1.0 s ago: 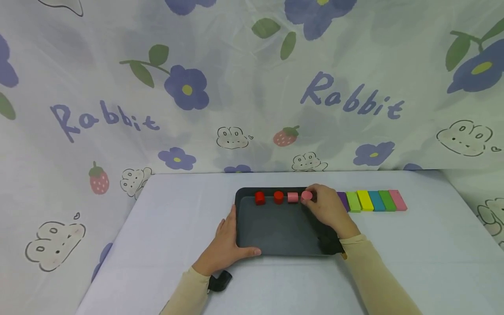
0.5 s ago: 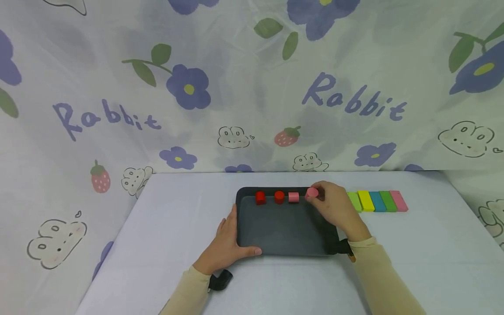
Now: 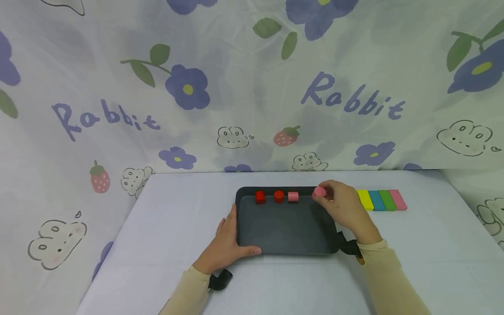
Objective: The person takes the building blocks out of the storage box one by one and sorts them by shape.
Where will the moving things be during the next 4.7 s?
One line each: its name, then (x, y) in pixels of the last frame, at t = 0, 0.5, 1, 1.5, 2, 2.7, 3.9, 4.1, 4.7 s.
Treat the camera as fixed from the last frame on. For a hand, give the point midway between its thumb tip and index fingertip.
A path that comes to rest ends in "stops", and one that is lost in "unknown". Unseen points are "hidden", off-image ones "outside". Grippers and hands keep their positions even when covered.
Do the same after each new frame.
pink cylinder block: (320, 192) (333, 196) (343, 200) (344, 208) (344, 213) stops
right hand: (310, 194) (324, 196) (334, 202) (336, 211) (336, 218) (336, 215) (320, 197) (315, 194) (303, 188)

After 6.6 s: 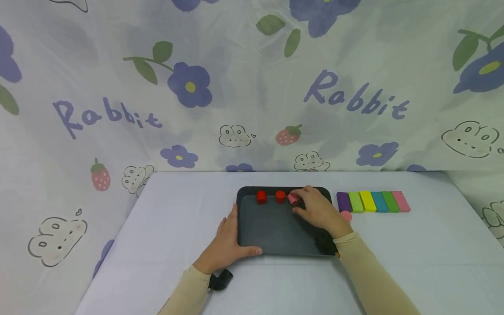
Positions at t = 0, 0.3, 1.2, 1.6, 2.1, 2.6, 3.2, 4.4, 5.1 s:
pink cylinder block: (294, 199) (292, 199) (298, 207) (300, 206) (303, 202) (306, 199) (314, 200) (352, 202) (359, 211)
right hand: (284, 203) (284, 204) (286, 208) (289, 207) (291, 204) (296, 200) (304, 201) (344, 204) (351, 213)

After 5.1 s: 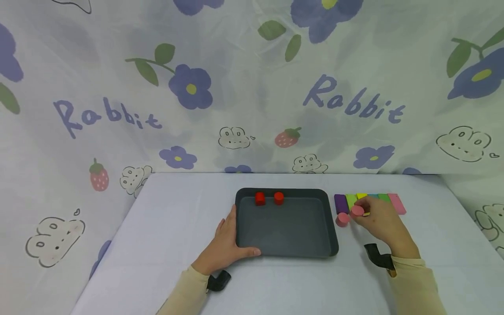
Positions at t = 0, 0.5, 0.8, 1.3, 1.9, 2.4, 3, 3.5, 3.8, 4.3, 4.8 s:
right hand: (348, 214) (348, 220) (348, 222) (350, 221) (341, 210) (328, 207) (311, 203) (295, 195) (285, 194) (275, 192) (270, 195)

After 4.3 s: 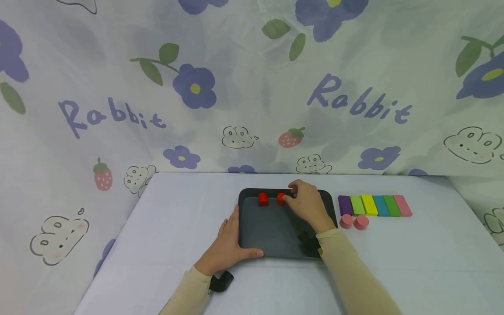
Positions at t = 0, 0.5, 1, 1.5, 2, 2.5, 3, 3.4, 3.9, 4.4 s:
red cylinder block: (281, 199) (281, 198) (282, 198) (281, 199) (285, 198) (292, 198) (304, 202) (316, 206) (330, 209) (348, 211)
right hand: (279, 192) (273, 196) (275, 201) (273, 202) (277, 199) (286, 201) (298, 205) (310, 210) (323, 213) (342, 213)

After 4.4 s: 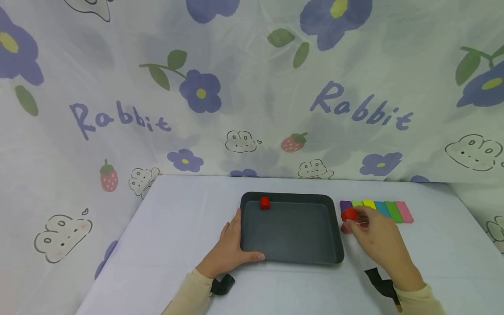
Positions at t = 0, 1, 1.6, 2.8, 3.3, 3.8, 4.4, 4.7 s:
red cylinder block: (350, 215) (379, 216) (379, 221) (379, 227) stops
right hand: (343, 217) (372, 220) (375, 224) (376, 230) (381, 230) (368, 221) (343, 211) (327, 207)

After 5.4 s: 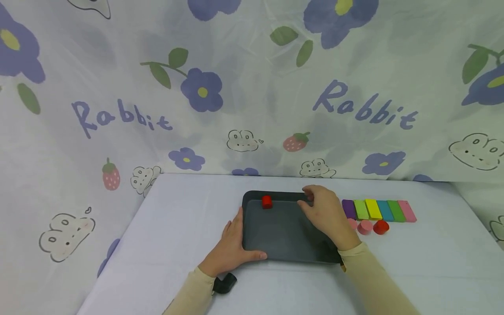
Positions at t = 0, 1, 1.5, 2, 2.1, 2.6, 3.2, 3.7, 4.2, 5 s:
red cube block: (267, 202) (267, 202) (265, 200) (262, 201) (262, 201) (262, 201) (265, 200) (272, 201) (282, 202) (297, 205)
right hand: (294, 197) (261, 196) (256, 205) (255, 205) (255, 206) (254, 203) (255, 200) (261, 200) (271, 201) (287, 205)

